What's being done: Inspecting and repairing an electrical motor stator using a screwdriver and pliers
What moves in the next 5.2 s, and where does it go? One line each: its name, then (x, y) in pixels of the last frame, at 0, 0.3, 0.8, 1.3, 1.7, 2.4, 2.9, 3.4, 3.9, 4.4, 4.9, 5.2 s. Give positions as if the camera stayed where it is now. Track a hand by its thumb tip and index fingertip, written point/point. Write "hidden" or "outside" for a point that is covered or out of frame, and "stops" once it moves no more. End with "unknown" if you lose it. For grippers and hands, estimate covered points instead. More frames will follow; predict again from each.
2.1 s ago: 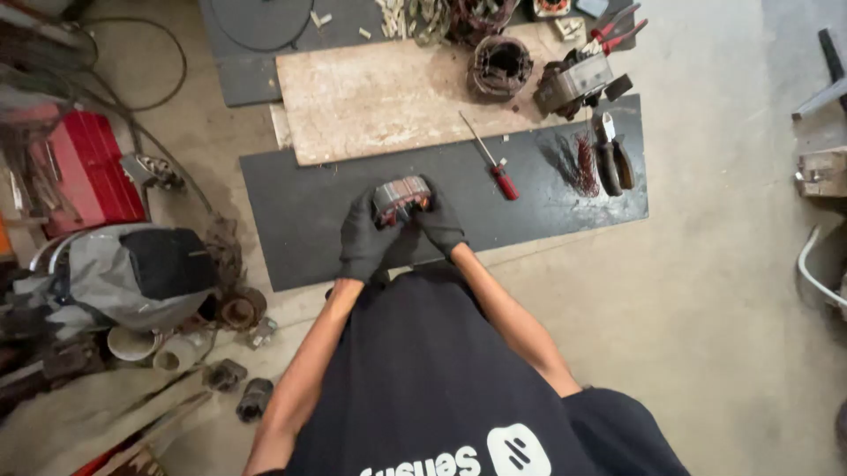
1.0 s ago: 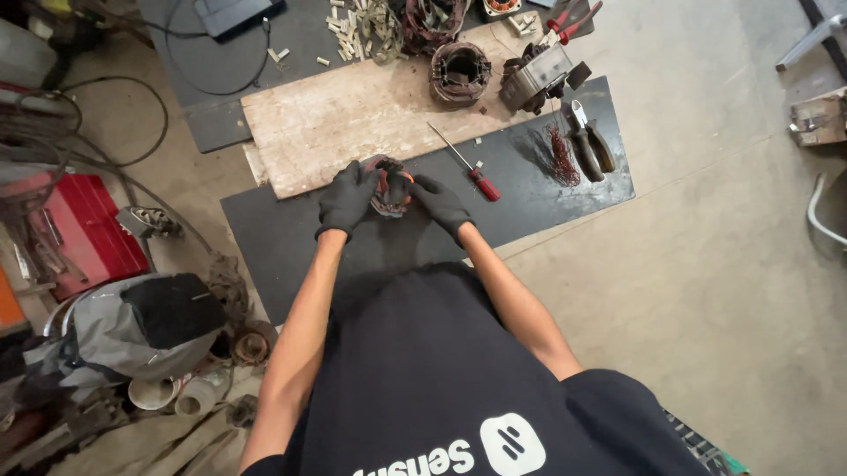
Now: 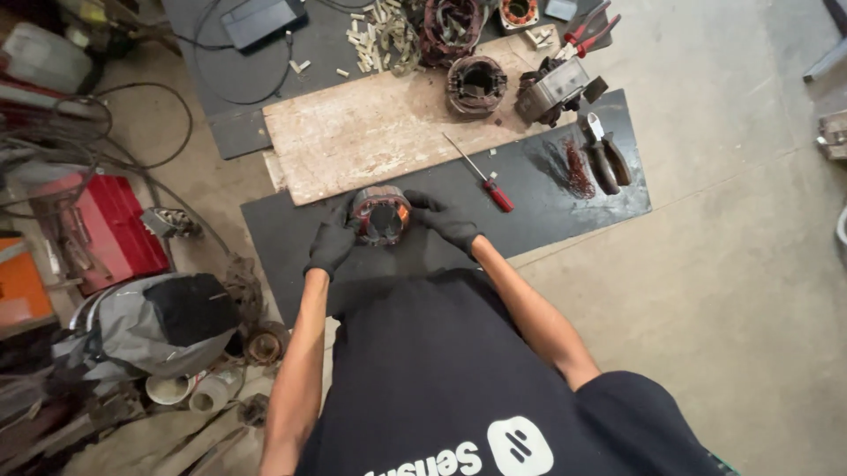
round motor stator with copper windings: (381, 216) (377, 220) (381, 257) (381, 266) (388, 256) (413, 238) (392, 223) (396, 224) (398, 222) stops
red-handled screwdriver: (482, 176) (482, 176) (482, 176) (482, 176) (482, 176) (476, 173) (480, 195) (463, 267) (464, 273) (460, 269) stops
left hand: (362, 213)/(355, 196) (358, 217)/(350, 203) (362, 257)/(352, 241) (367, 270)/(348, 258) (385, 241)/(358, 229) (428, 219)/(389, 199) (410, 235)/(379, 212) (409, 221)/(389, 226) (412, 228)/(383, 206) (413, 231)/(384, 208) (415, 199)/(401, 184) (409, 199)/(402, 187)
right hand: (404, 207)/(400, 193) (409, 212)/(404, 199) (399, 258)/(396, 237) (403, 266)/(412, 249) (405, 268)/(410, 250) (487, 200)/(492, 179) (494, 206)/(490, 205) (470, 278)/(468, 265) (466, 288)/(465, 272) (469, 286)/(463, 269) (464, 281)/(460, 267) (466, 277)/(462, 262)

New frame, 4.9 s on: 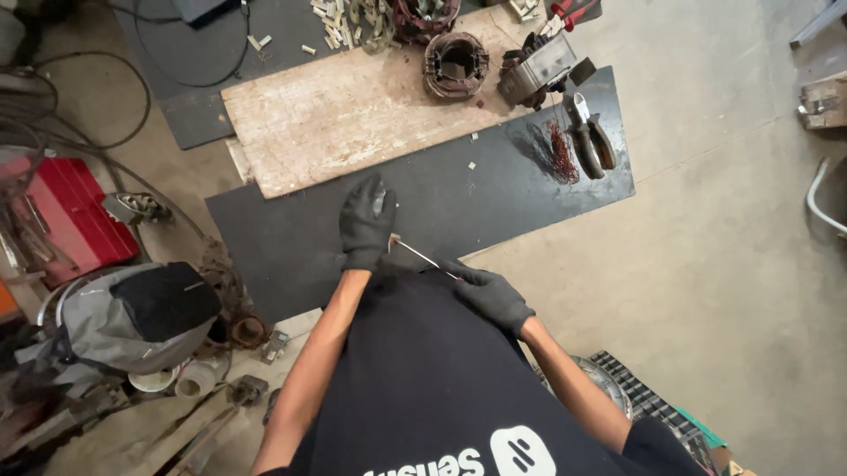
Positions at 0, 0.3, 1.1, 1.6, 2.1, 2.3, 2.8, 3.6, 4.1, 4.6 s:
red-handled screwdriver: (439, 267) (438, 262) (437, 260) (432, 257) (434, 262) (429, 259) (436, 264) (432, 267) (416, 231) (456, 181)
left hand: (393, 191)/(377, 175) (387, 191)/(379, 178) (382, 191)/(379, 178) (376, 190)/(383, 180) (377, 192)/(384, 185) (368, 193)/(375, 184) (368, 192)/(377, 181) (366, 191)/(374, 183) (360, 195)/(368, 188) (356, 200)/(348, 183)
right hand: (445, 283)/(441, 266) (447, 277)/(443, 260) (449, 278)/(443, 258) (450, 278)/(443, 262) (438, 274)/(433, 260) (445, 280)/(436, 259) (435, 271)/(431, 261) (433, 280)/(437, 265) (428, 251)/(427, 263) (462, 204)/(460, 184)

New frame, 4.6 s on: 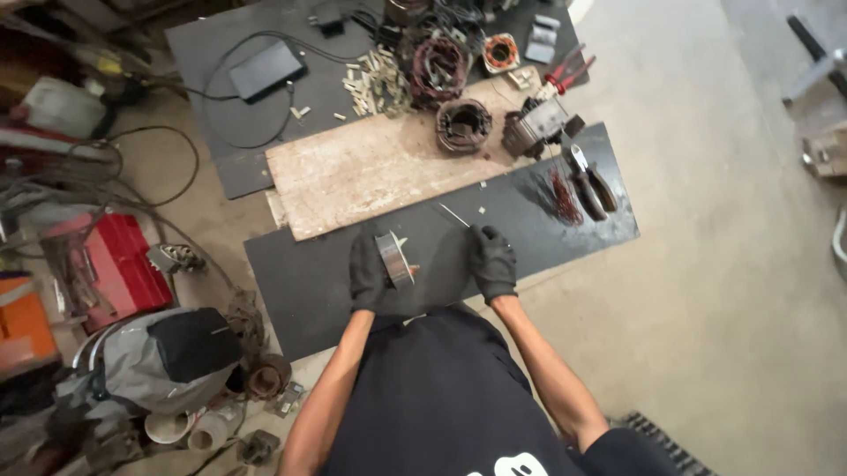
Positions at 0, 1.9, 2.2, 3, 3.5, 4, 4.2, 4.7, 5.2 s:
red-handled screwdriver: (467, 225) (492, 192) stops
left hand: (376, 242)/(370, 228) (351, 278)/(358, 270) (355, 278)/(357, 267) (405, 280)/(403, 267) (405, 278)/(401, 264) (399, 279)/(391, 272) (397, 278)/(392, 276) (393, 279)/(390, 273) (394, 277)/(397, 269)
right hand: (474, 246)/(471, 228) (420, 266)/(415, 244) (404, 263)/(403, 251) (406, 259)/(412, 249) (414, 255)/(419, 245) (412, 256)/(413, 248) (413, 254)/(415, 247) (416, 260)/(398, 247) (420, 238)/(404, 241)

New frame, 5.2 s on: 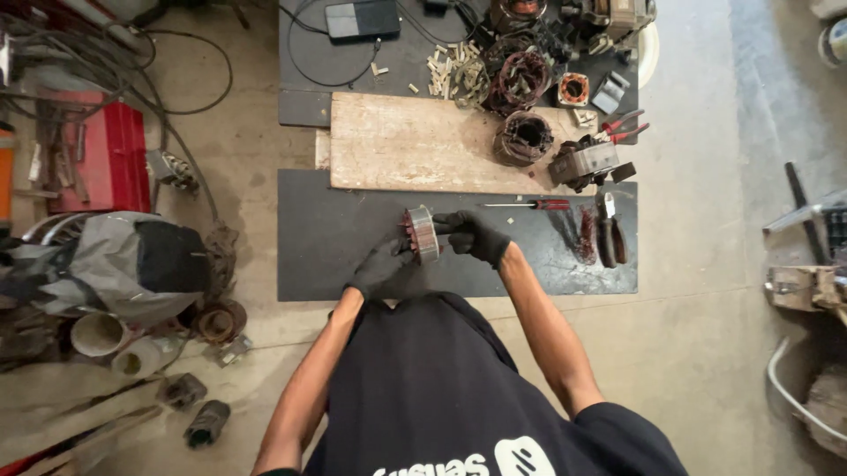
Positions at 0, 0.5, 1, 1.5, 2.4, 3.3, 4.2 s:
round motor stator with copper windings: (421, 233) (419, 236) (417, 231) (418, 235) (422, 236) (444, 236) (448, 240)
left hand: (416, 252)/(420, 246) (425, 240)/(421, 241) (409, 254)/(406, 241) (388, 264)/(391, 261) (383, 253)/(372, 258) (431, 259)/(423, 256) (412, 253)/(404, 256)
right hand: (452, 224)/(435, 222) (427, 228)/(432, 225) (408, 234)/(431, 220) (408, 235)/(427, 211) (414, 231)/(436, 206) (441, 232)/(466, 213) (459, 233)/(467, 212)

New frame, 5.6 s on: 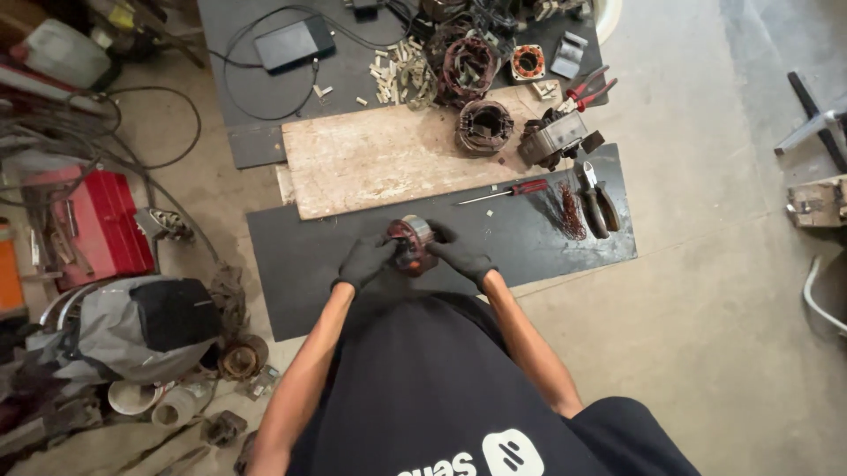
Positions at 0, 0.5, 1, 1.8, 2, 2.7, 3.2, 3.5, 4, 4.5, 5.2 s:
round motor stator with copper windings: (412, 245) (379, 257) (378, 256) (383, 258) (387, 255) (401, 241) (397, 249) stops
left hand: (398, 241)/(399, 242) (364, 262)/(360, 251) (369, 265)/(372, 253) (378, 232)/(363, 219) (375, 235)/(370, 222) (398, 221)/(398, 212) (340, 258)/(343, 249) (348, 266)/(352, 264) (384, 268)/(381, 265) (370, 256)/(370, 256) (379, 268)/(373, 264)
right hand: (419, 242)/(425, 222) (392, 254)/(384, 249) (379, 260)/(377, 252) (423, 239)/(427, 234) (439, 241)/(440, 245) (487, 217)/(494, 236) (453, 233)/(449, 209) (451, 253)/(446, 244) (414, 242)/(412, 239) (464, 234)/(473, 222) (410, 254)/(411, 246)

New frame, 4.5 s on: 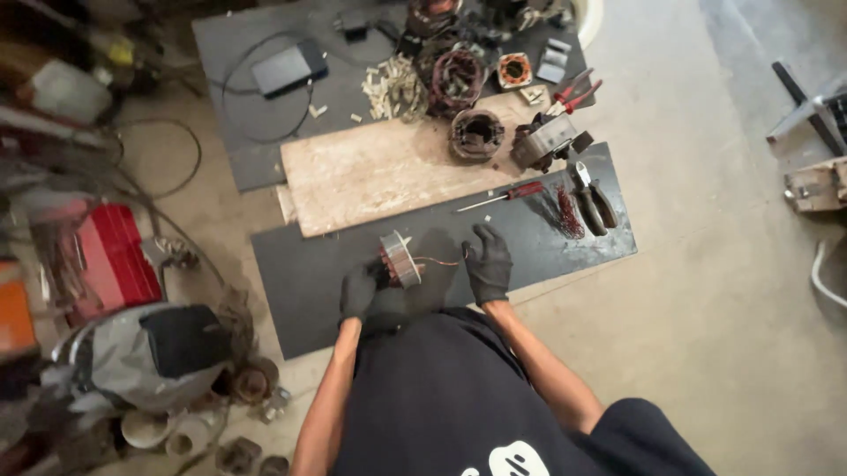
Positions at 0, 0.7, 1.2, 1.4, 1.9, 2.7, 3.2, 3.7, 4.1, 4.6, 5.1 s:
left hand: (376, 270)/(376, 270) (386, 281)/(380, 277) (395, 288)/(383, 277) (394, 278)/(383, 269) (390, 256)/(384, 253) (382, 264)/(378, 258) (375, 262)/(374, 266) (392, 274)/(387, 271) (383, 272)/(379, 271) (388, 270)/(385, 261) (376, 262)/(373, 263)
right hand: (466, 242)/(475, 229) (415, 264)/(415, 257) (428, 270)/(425, 264) (427, 272)/(425, 264) (432, 275)/(429, 265) (431, 265)/(419, 258) (423, 242)/(424, 242) (416, 246)/(410, 241) (408, 255)/(413, 252) (438, 243)/(436, 237) (503, 235)/(500, 237)

